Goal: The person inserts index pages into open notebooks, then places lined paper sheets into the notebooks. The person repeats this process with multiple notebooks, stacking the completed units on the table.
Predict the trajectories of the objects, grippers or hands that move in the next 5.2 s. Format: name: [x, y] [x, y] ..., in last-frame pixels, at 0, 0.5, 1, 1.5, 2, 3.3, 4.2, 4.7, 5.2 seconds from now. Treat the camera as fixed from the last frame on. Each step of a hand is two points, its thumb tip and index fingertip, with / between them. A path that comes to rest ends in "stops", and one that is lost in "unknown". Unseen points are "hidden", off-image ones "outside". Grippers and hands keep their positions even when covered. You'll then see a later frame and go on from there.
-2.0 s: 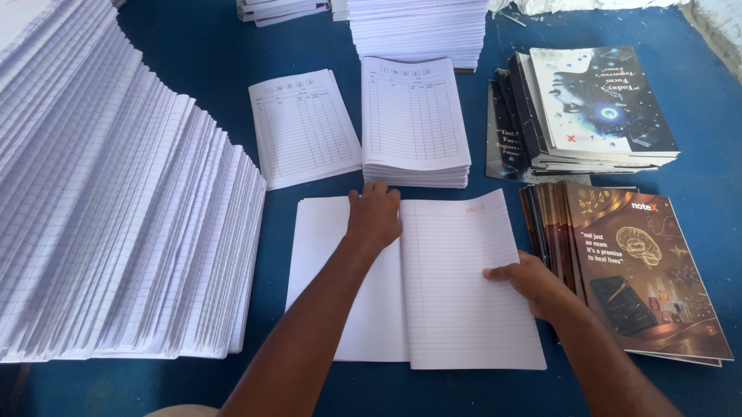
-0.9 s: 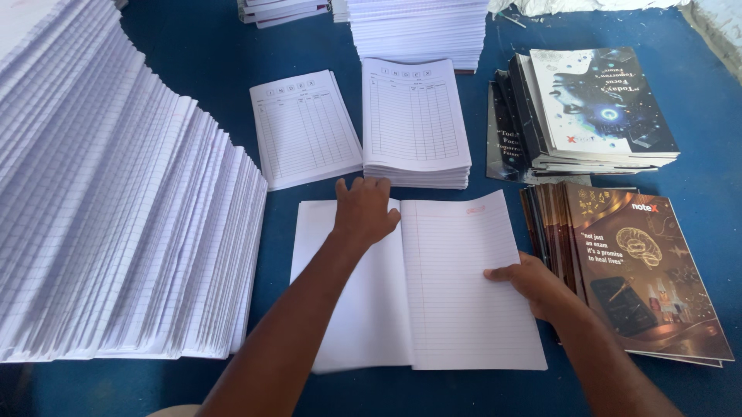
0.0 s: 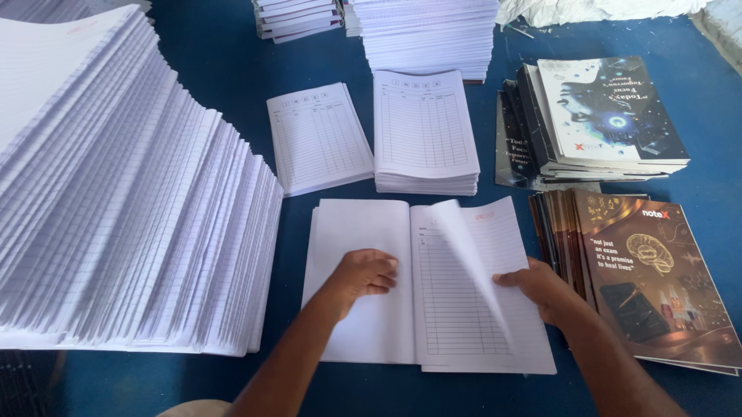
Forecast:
folded index sheet: [464, 284] [474, 284] [481, 286] [475, 275] [466, 237] stops
bundle of lined paper: [501, 272] [523, 282] hidden hidden hidden hidden hidden hidden hidden
left hand: [396, 263]/[396, 265] [415, 292]/[420, 274] [435, 308]/[428, 282] [403, 259]/[412, 259] [402, 238]/[409, 227] [403, 245]/[413, 233] [405, 221]/[417, 202] [392, 185]/[427, 177] [394, 189]/[435, 187]
right hand: [496, 277]/[504, 268] [508, 267]/[503, 264] [500, 255]/[505, 270] [496, 264]/[500, 255] [494, 252]/[488, 248] [497, 249]/[501, 233] [497, 249]/[494, 238] stops

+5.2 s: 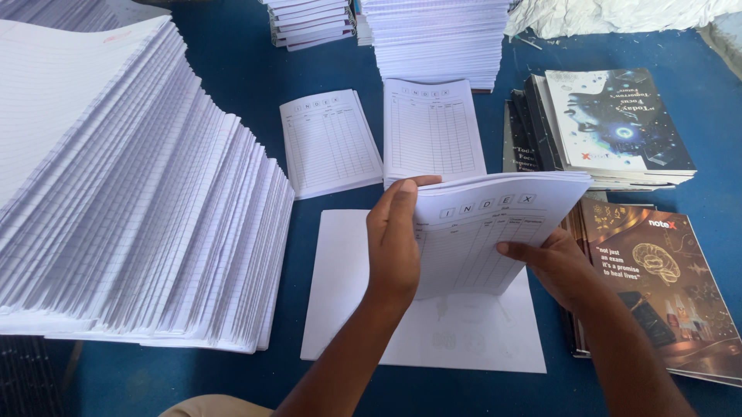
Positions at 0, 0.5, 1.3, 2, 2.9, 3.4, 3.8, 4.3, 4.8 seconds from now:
folded index sheet: [475, 236] [475, 235] [461, 252] [451, 284] [433, 280] [431, 282] [429, 283] [430, 275] [447, 210]
left hand: [406, 186]/[444, 186] [405, 258]/[414, 240] [409, 256]/[406, 263] [409, 271]/[412, 276] [390, 270]/[399, 267] [387, 271]/[395, 268] [386, 272]/[394, 269] [377, 263]/[390, 266] [364, 258]/[393, 270]
right hand: [502, 249]/[500, 238] [502, 249]/[499, 238] [488, 250]/[489, 235] [469, 270]/[475, 267] [467, 295]/[471, 294] [474, 331]/[475, 328] [480, 336]/[478, 334] [482, 327]/[484, 321] [506, 270]/[502, 265]

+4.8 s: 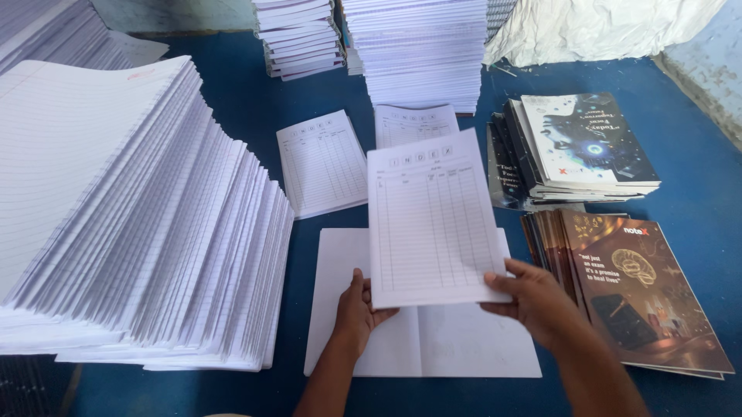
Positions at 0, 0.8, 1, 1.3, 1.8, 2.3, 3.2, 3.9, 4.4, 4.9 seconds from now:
folded index sheet: [434, 222] [431, 142] [428, 129] [423, 127] [422, 141] [422, 144] stops
left hand: [358, 270]/[386, 281] [365, 268]/[385, 282] [365, 267]/[385, 281] [366, 267]/[386, 281] [367, 266]/[386, 280] [368, 265]/[386, 279] [369, 267]/[387, 280] [370, 268]/[388, 281] [371, 269]/[388, 282] [376, 267]/[386, 280]
right hand: [489, 275]/[486, 272] [476, 180]/[469, 178] [469, 164]/[462, 162] [464, 159]/[458, 159] [460, 168]/[457, 171] [456, 171]/[456, 172] [454, 181]/[472, 180] [392, 185]/[392, 168] stops

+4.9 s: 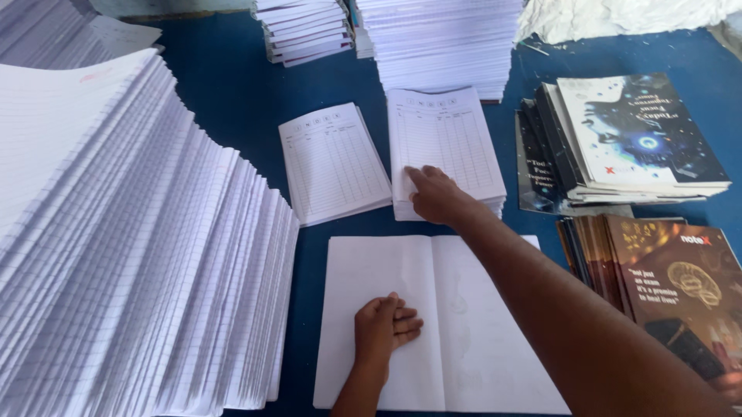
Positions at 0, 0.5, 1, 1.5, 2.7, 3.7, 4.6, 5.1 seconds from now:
left hand: [393, 292]/[405, 307] [390, 299]/[404, 307] [390, 305]/[400, 311] [389, 303]/[398, 308] [390, 303]/[398, 308] [386, 286]/[369, 233] [381, 281]/[374, 244] [344, 268]/[333, 252]
right hand: [413, 194]/[409, 168] [448, 244]/[458, 213] [463, 314]/[473, 281] [458, 342]/[480, 290] stops

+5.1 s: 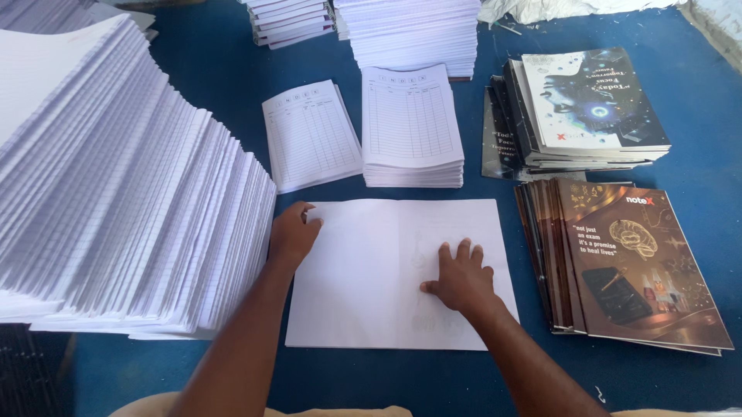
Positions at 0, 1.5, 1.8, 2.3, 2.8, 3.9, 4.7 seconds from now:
bundle of lined paper: hidden hidden hidden outside outside outside [15, 141]
left hand: [320, 223]/[311, 210] [321, 266]/[320, 247] stops
right hand: [421, 287]/[445, 244] [421, 289]/[445, 246] [421, 292]/[444, 253] [393, 249]/[416, 237] [221, 146]/[241, 158] [48, 76]/[110, 99] [103, 83]/[140, 84]

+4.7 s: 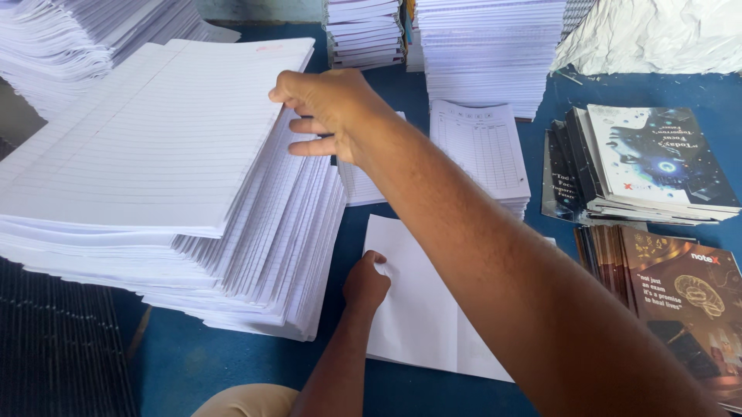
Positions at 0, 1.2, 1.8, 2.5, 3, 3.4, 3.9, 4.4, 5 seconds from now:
folded index sheet: [431, 301] [431, 301] [431, 301] [431, 301] [431, 301] [431, 301] [431, 301] [431, 301] [408, 286]
bundle of lined paper: [156, 133] [230, 121] [364, 126] [475, 218] [496, 275] [501, 294] [509, 293] [517, 292] [515, 297]
left hand: [380, 280]/[380, 261] [381, 279]/[383, 261] [382, 280]/[382, 260] [390, 267]/[379, 258] [380, 276]/[380, 256] stops
right hand: [270, 94]/[285, 96] [315, 99]/[308, 106] [446, 114]/[421, 121] [528, 212]/[514, 208] [542, 269]/[533, 264] [540, 287]/[537, 283] [546, 284]/[542, 281] [552, 284]/[551, 279] [547, 288]/[550, 294]

